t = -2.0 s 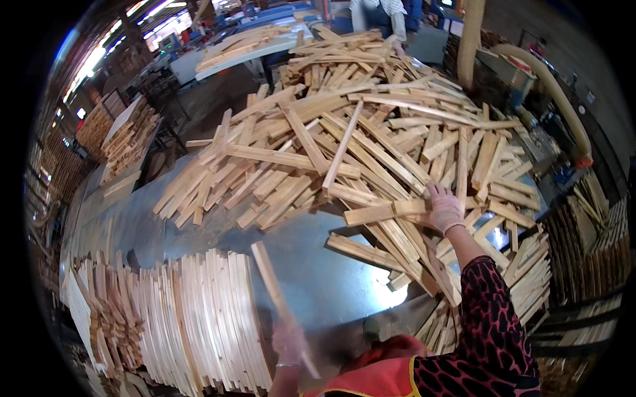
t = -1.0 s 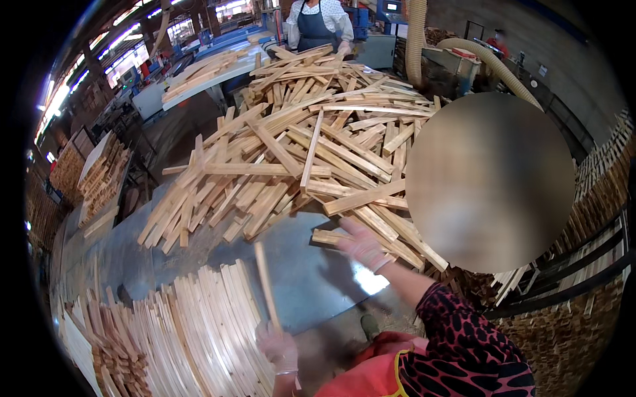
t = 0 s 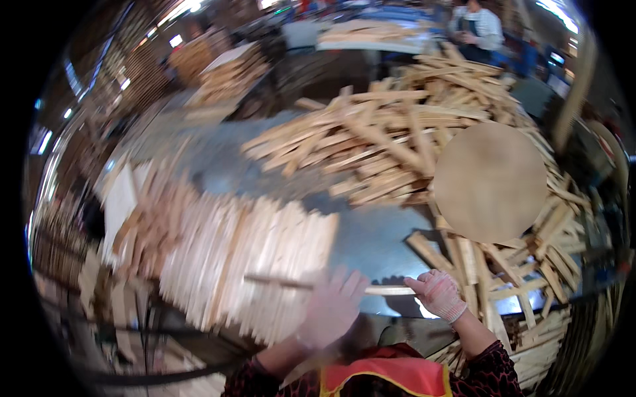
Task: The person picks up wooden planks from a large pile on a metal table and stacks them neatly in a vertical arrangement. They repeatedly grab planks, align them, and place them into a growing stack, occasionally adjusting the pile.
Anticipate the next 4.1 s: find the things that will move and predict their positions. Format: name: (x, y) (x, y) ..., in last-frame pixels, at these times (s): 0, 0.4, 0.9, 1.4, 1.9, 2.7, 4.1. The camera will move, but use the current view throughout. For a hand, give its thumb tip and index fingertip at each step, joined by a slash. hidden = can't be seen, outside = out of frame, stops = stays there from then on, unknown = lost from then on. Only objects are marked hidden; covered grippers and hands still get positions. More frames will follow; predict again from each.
flat tan wooden plank: (478, 231) (484, 236) (490, 241) (386, 271) (325, 270) hidden hidden
knotty wooden plank: (469, 223) (469, 223) (469, 223) (478, 232) (445, 269) (323, 279) hidden
thin pale wooden plank: (451, 159) (451, 159) (451, 159) (451, 159) (451, 159) (456, 162) (375, 281)
left hand: (352, 301)/(355, 282) (249, 273)/(240, 260) (283, 271)/(276, 246) (371, 302)/(365, 293) (330, 304)/(319, 280) (364, 321)/(360, 303) (373, 307)/(362, 287)
right hand: (418, 293)/(411, 279) (369, 300)/(372, 274) (449, 233)/(442, 234) (474, 260)/(478, 246) (468, 317)/(473, 302) (429, 184)/(427, 192) (369, 317)/(370, 314)

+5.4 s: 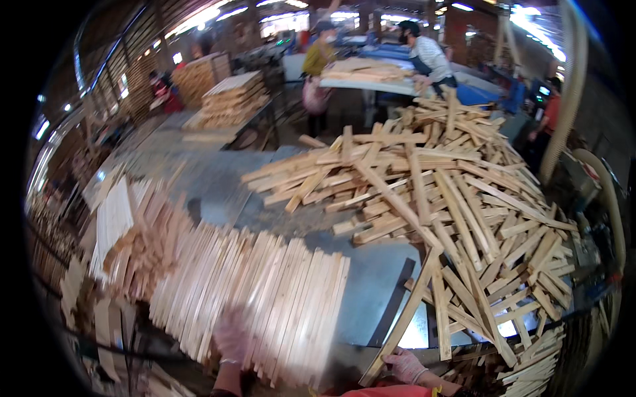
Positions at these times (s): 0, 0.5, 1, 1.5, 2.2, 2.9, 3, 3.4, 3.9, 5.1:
yellowish wooden plank: (402, 316) (502, 116) (482, 119) stops
long light wooden plank: hidden (470, 270) (461, 269) (363, 311) (340, 316) hidden hidden hidden hidden hidden
wide yellowish wooden plank: (440, 306) (440, 306) (440, 306) (438, 302) (348, 317) hidden hidden hidden hidden hidden
pair of brownish wooden planks: (449, 310) (449, 310) (449, 310) (449, 310) (449, 310) (442, 296) (428, 297) (380, 309) (359, 325) (350, 321)
long tan wooden plank: hidden hidden hidden (461, 270) (461, 270) (461, 270) (461, 270) (461, 270) (461, 270) (437, 284)
left hand: (246, 330)/(243, 313) (276, 334)/(262, 311) (385, 355)/(384, 332) (368, 315)/(371, 310) (235, 326)/(224, 306) (404, 349)/(398, 327) (409, 345)/(401, 330) (386, 354)/(380, 341) (353, 370)/(344, 354) (349, 322)/(345, 303)
right hand: (384, 358)/(384, 354) (496, 225)/(498, 216) (471, 322)/(477, 307) (432, 315)/(444, 295) (375, 322)/(380, 311) (446, 333)/(455, 311) (429, 327)/(435, 307) (379, 327)/(381, 316) (353, 322)/(360, 322) (429, 313)/(424, 301)

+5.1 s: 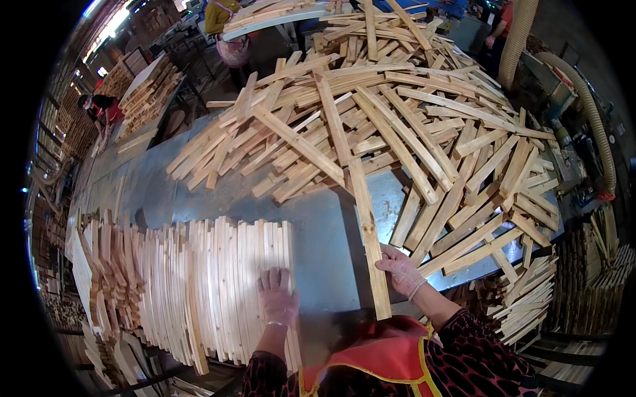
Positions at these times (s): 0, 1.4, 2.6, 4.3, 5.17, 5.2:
long tan wooden plank: (370, 238) (296, 271) hidden hidden hidden hidden
brownish wooden plank: (333, 117) (323, 106) hidden hidden hidden hidden
pair of long yellowish planks: (404, 142) (404, 142) (404, 138) (319, 288) hidden hidden
narrow whitish wooden plank: hidden hidden (420, 202) (420, 202) (404, 269) (393, 267)
long beige wooden plank: (462, 246) (462, 246) (462, 246) (462, 246) (497, 278) (489, 275)
left hand: (296, 289)/(284, 270) (301, 289)/(291, 275) (308, 304)/(294, 286) (320, 293)/(303, 269) (359, 343)/(358, 329) (355, 344)/(352, 331)
right hand: (377, 266)/(371, 250) (341, 153)/(345, 132) (404, 183)/(404, 174) (487, 259)/(493, 249) (493, 282)/(497, 276) (483, 282)/(487, 274)

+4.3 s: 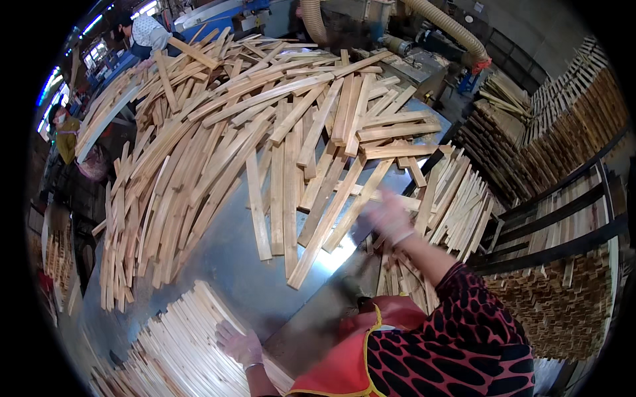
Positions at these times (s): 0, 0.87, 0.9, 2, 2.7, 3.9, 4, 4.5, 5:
narrow whitish wooden plank: (256, 203) (284, 276) (275, 281) (254, 319) hidden hidden hidden hidden hidden
long beige wooden plank: (327, 222) (387, 222) (375, 224) hidden hidden hidden hidden hidden hidden
bundle of aligned wooden planks: hidden hidden hidden (244, 338) (241, 340) (130, 284) (145, 288) (231, 329) (231, 334)
left hand: (249, 335)/(221, 325) (305, 356)/(291, 346) (303, 358)/(290, 350) outside (284, 394)/(287, 390) (150, 333)/(129, 327) (159, 330)/(145, 321) (222, 362)/(208, 350) outside
right hand: (358, 214)/(361, 200) (384, 227)/(386, 218) (372, 235)/(373, 224) (263, 321)/(253, 295) (249, 321)/(244, 298) (162, 292)/(146, 254) (179, 291)/(163, 254) (265, 326)/(252, 302) (261, 320)/(246, 304)

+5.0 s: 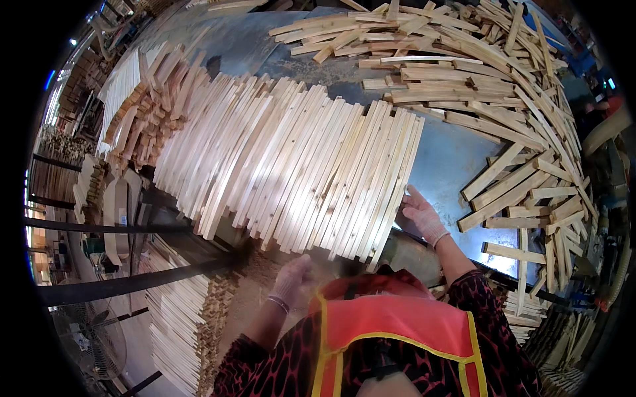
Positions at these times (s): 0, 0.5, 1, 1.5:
pair of tan wooden planks: (399, 191) (398, 190) (413, 198) (424, 204)
left hand: (305, 253)/(311, 259) (290, 252)/(301, 255) (325, 187)/(319, 169) (262, 180)/(251, 154)
right hand: (404, 211)/(405, 189) (369, 244)/(371, 234) (401, 246)/(398, 237) (420, 280)/(407, 271)

